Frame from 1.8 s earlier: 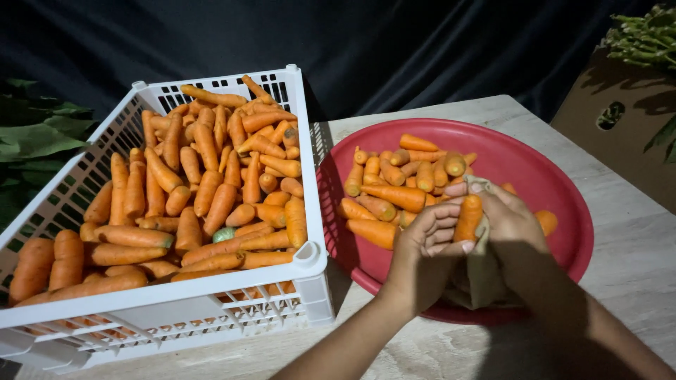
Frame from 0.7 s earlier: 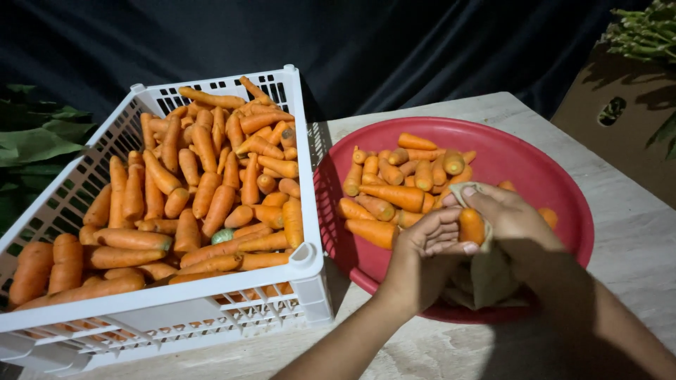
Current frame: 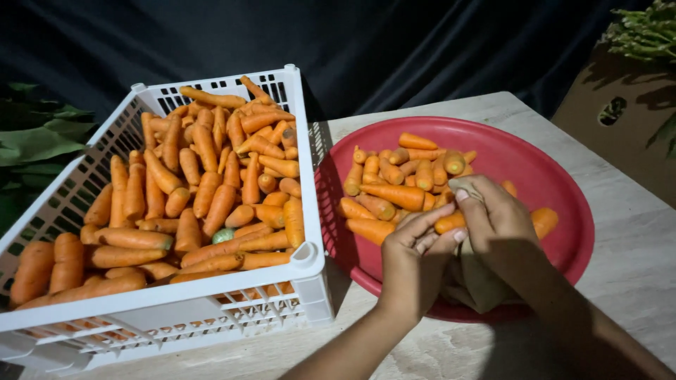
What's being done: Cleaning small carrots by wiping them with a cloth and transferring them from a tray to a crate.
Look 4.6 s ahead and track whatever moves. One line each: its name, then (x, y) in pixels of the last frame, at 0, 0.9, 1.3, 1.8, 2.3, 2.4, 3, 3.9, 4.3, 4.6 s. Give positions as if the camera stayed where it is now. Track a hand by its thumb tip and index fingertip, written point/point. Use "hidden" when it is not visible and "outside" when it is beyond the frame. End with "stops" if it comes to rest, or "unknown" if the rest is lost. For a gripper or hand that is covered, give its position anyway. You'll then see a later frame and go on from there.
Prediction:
beige cloth: (481, 269) (497, 261) (490, 252) (481, 257) (481, 260) (471, 271) (496, 257) (482, 259) (475, 266) (476, 268)
short stubby carrot: (451, 222) (482, 244) (451, 216) (461, 219) (442, 216) (430, 218) (467, 228) (461, 223) (441, 213) (455, 227)
left hand: (462, 232)/(455, 205) (478, 246)/(477, 228) (436, 211)/(442, 203) (471, 228)/(457, 199) (455, 226)/(438, 196) (453, 224)/(435, 196) (477, 244)/(472, 210) (473, 242)/(455, 197) (437, 215)/(432, 191) (466, 232)/(451, 196)
right hand: (465, 193)/(451, 192) (504, 168)/(477, 170) (502, 162)/(472, 169) (476, 178)/(467, 165) (473, 182)/(454, 164) (448, 205)/(430, 184) (491, 177)/(475, 181) (476, 187)/(462, 171) (452, 193)/(435, 163) (464, 187)/(442, 173)

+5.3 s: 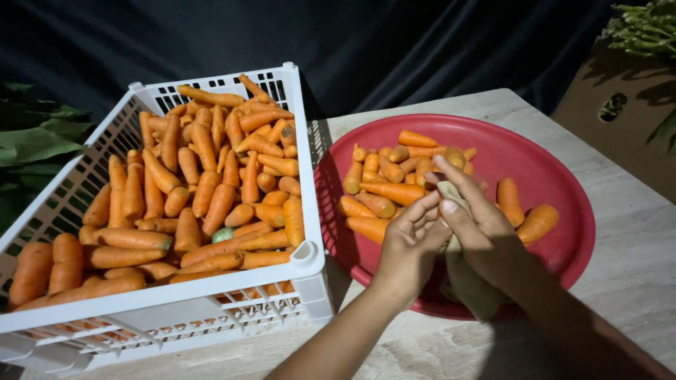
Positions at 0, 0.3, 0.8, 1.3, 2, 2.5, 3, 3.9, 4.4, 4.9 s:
beige cloth: (468, 270) (480, 271) (472, 258) (467, 271) (471, 272) (490, 260) (493, 255) (483, 266) (477, 272) (482, 260)
short stubby carrot: (461, 212) (462, 207) (436, 196) (435, 204) (428, 210) (463, 220) (470, 216) (448, 206) (443, 213) (443, 205)
left hand: (455, 215)/(444, 187) (465, 221)/(456, 189) (438, 212)/(427, 187) (453, 217)/(437, 194) (456, 212)/(438, 192) (466, 234)/(460, 207) (460, 225)/(462, 208) (438, 213)/(411, 194) (447, 211)/(438, 191) (428, 210)/(440, 193)
right hand: (445, 201)/(434, 161) (473, 180)/(458, 154) (465, 178)/(456, 163) (456, 195)/(432, 187) (445, 191)/(426, 199) (481, 178)/(464, 193) (497, 164)/(468, 175) (474, 180)/(462, 174) (453, 191)/(435, 173) (477, 162)/(459, 155)

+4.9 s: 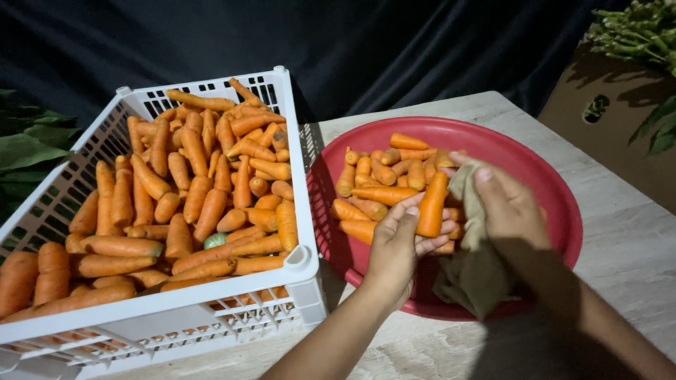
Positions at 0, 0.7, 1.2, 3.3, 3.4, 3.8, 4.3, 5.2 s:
beige cloth: (472, 259) (494, 255) (489, 264) hidden (445, 241) (426, 257) (473, 250) (437, 263)
short stubby carrot: (433, 205) (431, 201) (430, 204) (386, 202) stops
long slender carrot: (86, 300) (86, 300) (86, 300) hidden hidden (9, 146) (456, 169) (409, 196)
left hand: (419, 211)/(430, 194) (432, 216)/(428, 191) (439, 218)/(421, 197) (139, 267)/(146, 260) (161, 246)/(120, 270) (61, 126)/outside (406, 191)/(411, 178) (409, 222)/(422, 210)
right hand: (465, 163)/(448, 155) (486, 169)/(468, 184) (465, 191)/(455, 208) unknown

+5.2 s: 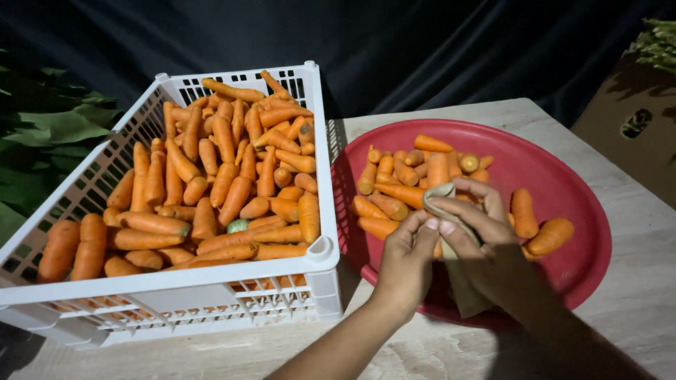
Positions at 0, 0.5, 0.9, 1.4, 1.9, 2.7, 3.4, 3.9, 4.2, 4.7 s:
beige cloth: (461, 264) (480, 257) (486, 253) (466, 261) (484, 250) (467, 254) (472, 242) (466, 257) (483, 256) (465, 258)
long slender carrot: (438, 195) (459, 222) (439, 213) (457, 190) (463, 231) (448, 218) (429, 214) (450, 215) (462, 233) (424, 220)
left hand: (436, 221)/(449, 211) (456, 237)/(473, 243) (426, 228)/(441, 226) (439, 223)/(462, 231) (451, 229)/(471, 239) (431, 212)/(453, 224) (408, 203)/(444, 209) (438, 216)/(467, 218) (451, 224)/(471, 247) (408, 204)/(421, 209)
right hand: (443, 226)/(432, 204) (475, 200)/(464, 186) (501, 189)/(495, 173) (455, 219)/(442, 207) (481, 194)/(476, 182) (458, 221)/(452, 213) (471, 207)/(482, 188) (455, 225)/(444, 212) (479, 200)/(470, 189) (468, 223)/(452, 209)

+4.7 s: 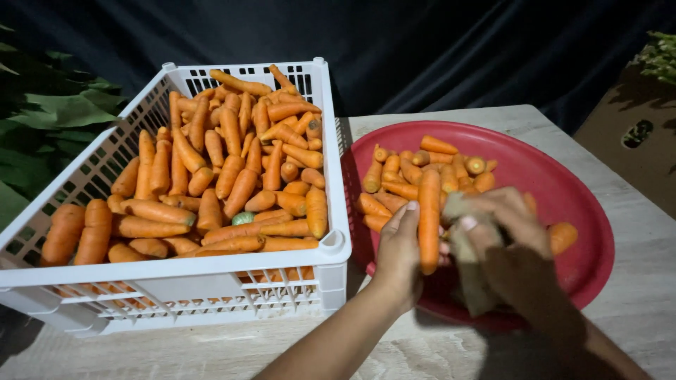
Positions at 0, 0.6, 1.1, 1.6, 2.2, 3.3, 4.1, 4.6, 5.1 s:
beige cloth: (470, 259) (487, 263) (486, 256) (469, 249) (502, 255) (519, 268) (476, 275) (445, 227) (427, 232)
long slender carrot: (429, 220) (461, 244) (441, 227) (445, 228) (473, 251) (501, 246) (465, 229) (430, 215) (407, 214)
left hand: (414, 203)/(426, 208) (453, 218)/(466, 198) (424, 201)/(449, 210) (435, 208)/(453, 201) (470, 231)/(488, 214) (499, 264)/(496, 223) (451, 219)/(454, 213) (411, 203)/(423, 202) (383, 188)/(401, 189)
right hand: (474, 223)/(459, 209) (481, 207)/(472, 198) (489, 202)/(485, 189) (451, 234)/(440, 227) (504, 196)/(493, 192) (495, 201)/(474, 204) (481, 203)/(494, 168) (403, 272)/(431, 200) (439, 290)/(408, 233)

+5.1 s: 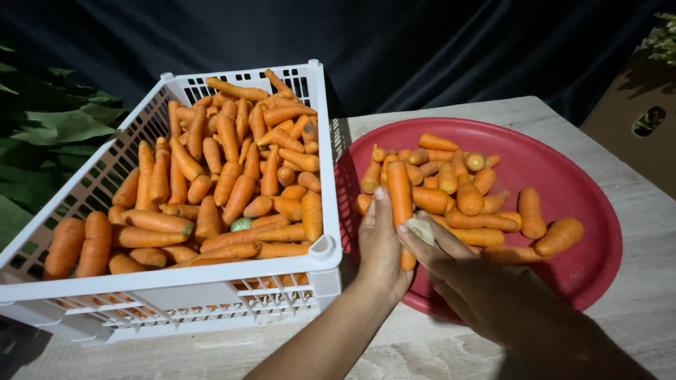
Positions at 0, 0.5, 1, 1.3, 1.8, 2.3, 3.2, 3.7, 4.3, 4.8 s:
beige cloth: (423, 232) (473, 266) (465, 273) (472, 278) (473, 262) (428, 239) (458, 249) (507, 262) (462, 254) (424, 248)
long slender carrot: (402, 214) (416, 224) (429, 231) (434, 239) (454, 234) (416, 216) (446, 189) (487, 238) (449, 216) (397, 203)
left hand: (377, 190)/(397, 189) (396, 193)/(420, 199) (415, 200)/(432, 214) (417, 208)/(437, 220) (447, 216)/(456, 203) (406, 201)/(416, 198) (445, 217)/(468, 212) (490, 269)/(488, 218) (439, 207)/(453, 207) (370, 174)/(390, 169)
right hand: (437, 291)/(403, 234) (468, 234)/(449, 199) (447, 239)/(437, 219) (452, 244)/(441, 235) (480, 214)/(480, 198) (427, 254)/(429, 203) (461, 225)/(442, 195) (507, 191)/(483, 184) (442, 225)/(469, 174) (407, 278)/(422, 207)

